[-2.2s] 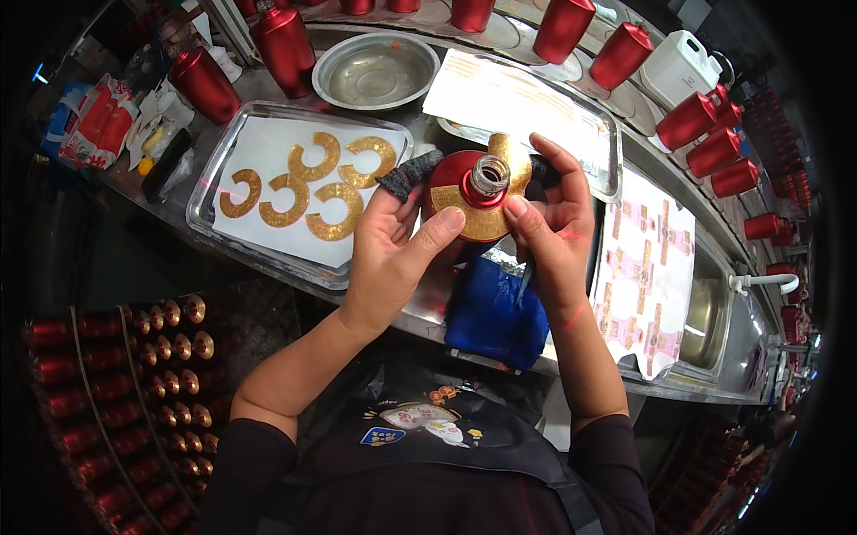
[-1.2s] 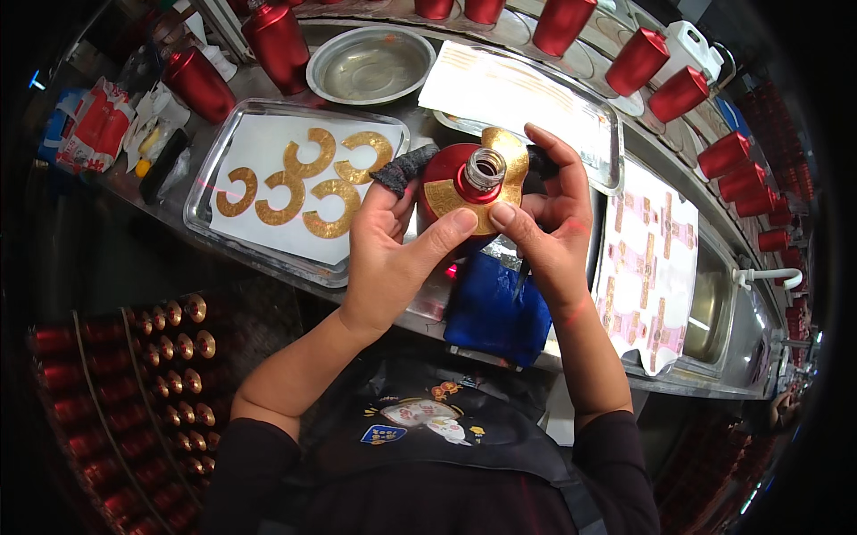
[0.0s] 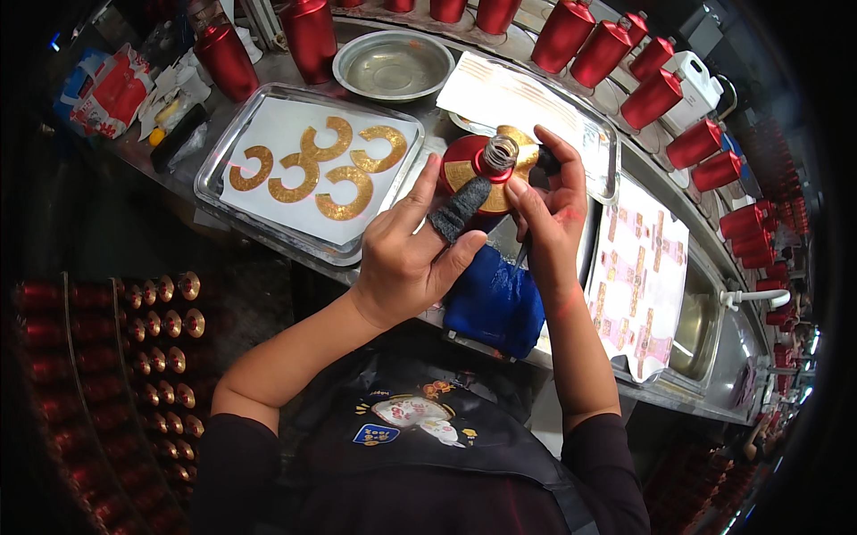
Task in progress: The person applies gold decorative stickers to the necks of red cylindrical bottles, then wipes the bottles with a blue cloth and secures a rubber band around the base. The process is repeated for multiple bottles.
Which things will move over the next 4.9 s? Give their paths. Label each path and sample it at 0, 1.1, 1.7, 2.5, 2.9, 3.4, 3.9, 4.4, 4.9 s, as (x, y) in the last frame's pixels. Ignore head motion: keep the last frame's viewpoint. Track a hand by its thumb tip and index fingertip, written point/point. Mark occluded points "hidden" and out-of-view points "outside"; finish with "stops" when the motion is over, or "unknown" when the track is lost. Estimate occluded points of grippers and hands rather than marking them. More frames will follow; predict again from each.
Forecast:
red cylindrical bottle: (479, 177) (450, 186) (446, 196) (447, 202) (454, 202) (455, 205) (459, 207) (476, 209) (482, 208)
gold C-shaped sticker: (495, 197) (452, 195) (445, 207) (458, 228) (465, 229) (462, 232) (454, 226) (471, 220) (478, 219)
blue plastic scraper: (522, 254) (503, 242) (500, 246) (521, 248) (531, 248) (513, 227) (486, 238) (489, 237) (483, 240)
left hand: (483, 240)/(465, 202) (459, 240)/(450, 137) (451, 249)/(455, 145) (452, 216)/(459, 162) (453, 225)/(456, 160) (457, 233)/(460, 164) (461, 260)/(460, 167) (484, 253)/(470, 170) (496, 248)/(470, 167)
right hand: (512, 180)/(537, 130) (488, 177)/(509, 119) (484, 190)/(506, 131) (478, 209)/(484, 176) (542, 212)/(529, 198) (515, 201)/(524, 185) (501, 264)/(500, 243) (504, 255)/(498, 239) (498, 258)/(499, 244)

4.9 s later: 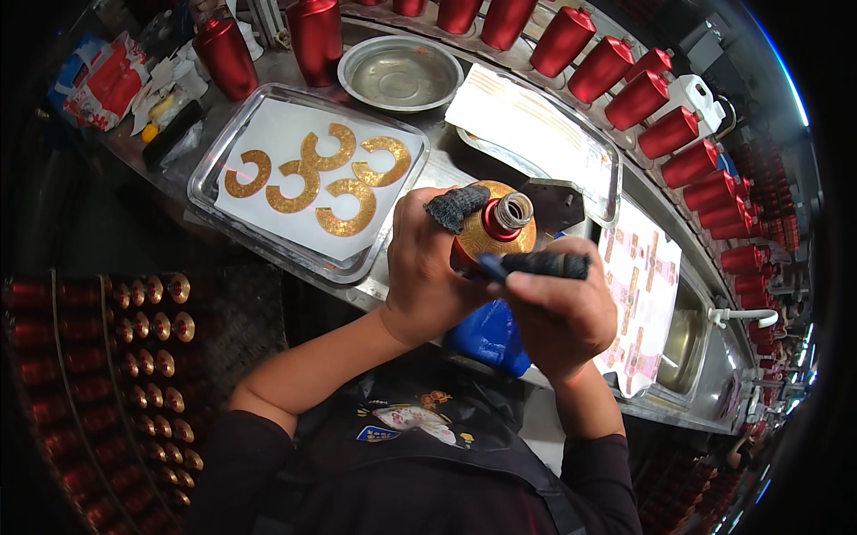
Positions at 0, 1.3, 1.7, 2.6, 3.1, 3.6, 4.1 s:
red cylindrical bottle: (491, 233) (494, 225) (483, 224) (479, 248) (481, 248) (479, 241) (488, 214)
gold C-shaped sticker: (487, 243) (481, 233) (481, 240) (466, 256) (474, 263) (472, 258) (487, 227)
blue plastic scraper: (494, 269) (507, 254) (426, 289) (513, 192) (499, 182) (519, 172) (486, 267)
left hand: (501, 272)/(483, 193) (513, 276)/(476, 178) (494, 264)/(454, 199) (464, 307)/(479, 201) (469, 306)/(447, 181) (474, 302)/(470, 200) (496, 261)/(447, 193)
right hand: (506, 285)/(512, 276) (504, 271)/(522, 261) (445, 307)/(445, 300) (523, 188)/(530, 177) (473, 183)/(478, 161) (510, 175)/(516, 160) (485, 302)/(481, 284)

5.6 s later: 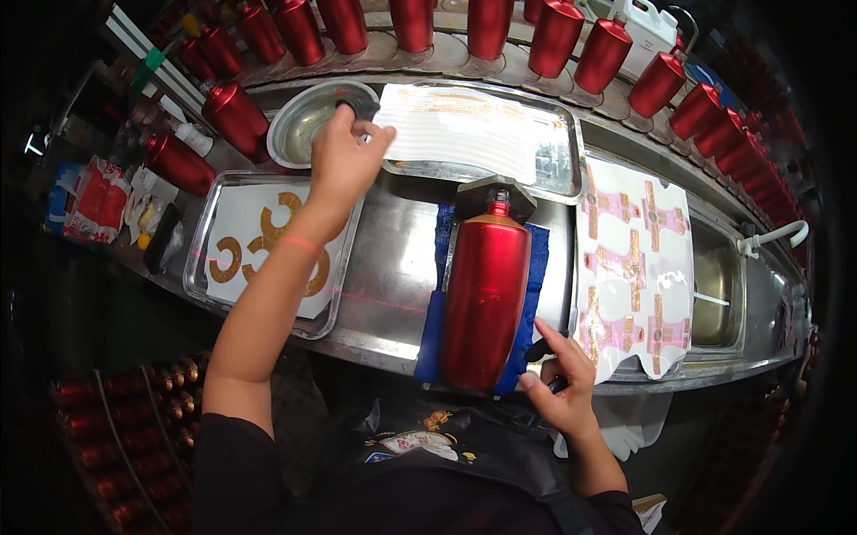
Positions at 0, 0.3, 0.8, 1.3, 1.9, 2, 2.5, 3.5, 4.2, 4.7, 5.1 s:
blue plastic scraper: (552, 385) (551, 386) (581, 240) (551, 433) (534, 417) stops
thin gold strip sticker: hidden hidden hidden (501, 378) (488, 363) (490, 365) stops
left hand: (397, 136)/(372, 134) (384, 111)/(354, 96) (559, 147)/(545, 121) (469, 366)/(454, 332) (459, 363)/(444, 294) (460, 362)/(449, 296) (478, 370)/(446, 288) unknown
right hand: (522, 378)/(541, 315) (551, 343)/(570, 294) (567, 198)/(564, 152) (534, 381)/(538, 382) (520, 369)/(524, 372) (520, 368)/(524, 371) (529, 371)/(531, 375) (528, 375)/(532, 379) (528, 374)/(532, 380) (527, 375)/(530, 380) (524, 371)/(526, 376)

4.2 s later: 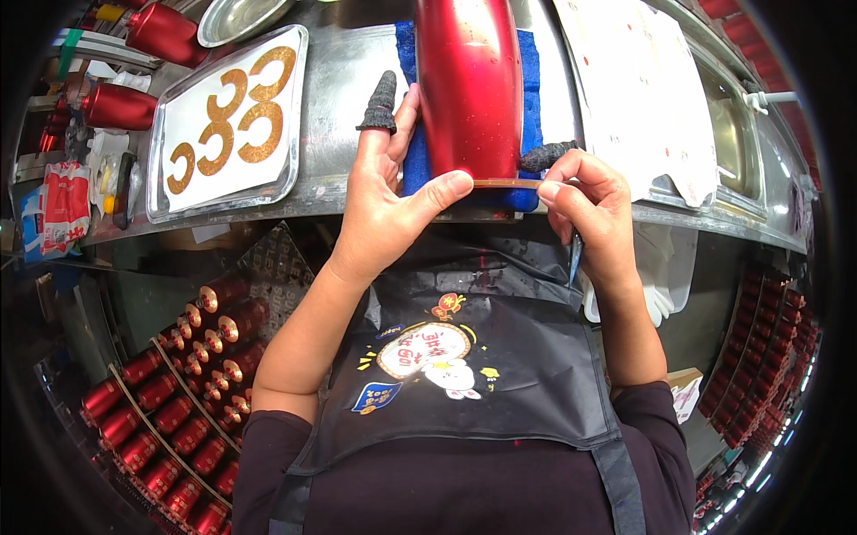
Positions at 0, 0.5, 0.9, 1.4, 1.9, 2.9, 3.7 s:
red cylindrical bottle: (470, 88) (469, 87) (471, 86) (469, 84) (473, 80) (470, 76) (455, 77)
blue plastic scraper: (574, 257) (571, 258) (569, 255) (566, 251) (565, 242) (564, 245) (545, 252)
thin gold strip sticker: (498, 183) (489, 184) (497, 181) (494, 179) (507, 176) (520, 174) (485, 176)
left hand: (469, 179)/(407, 88) (446, 163)/(404, 92) (469, 175)/(411, 94) (439, 184)/(445, 166) (452, 188)/(465, 178) (464, 195)/(446, 187) (459, 181)/(471, 168)
right hand: (544, 187)/(551, 196) (543, 188)/(550, 197) (538, 184)/(542, 193) (538, 179)/(544, 190) (535, 175)/(543, 184) (527, 176)/(533, 184) (510, 182)/(514, 188)

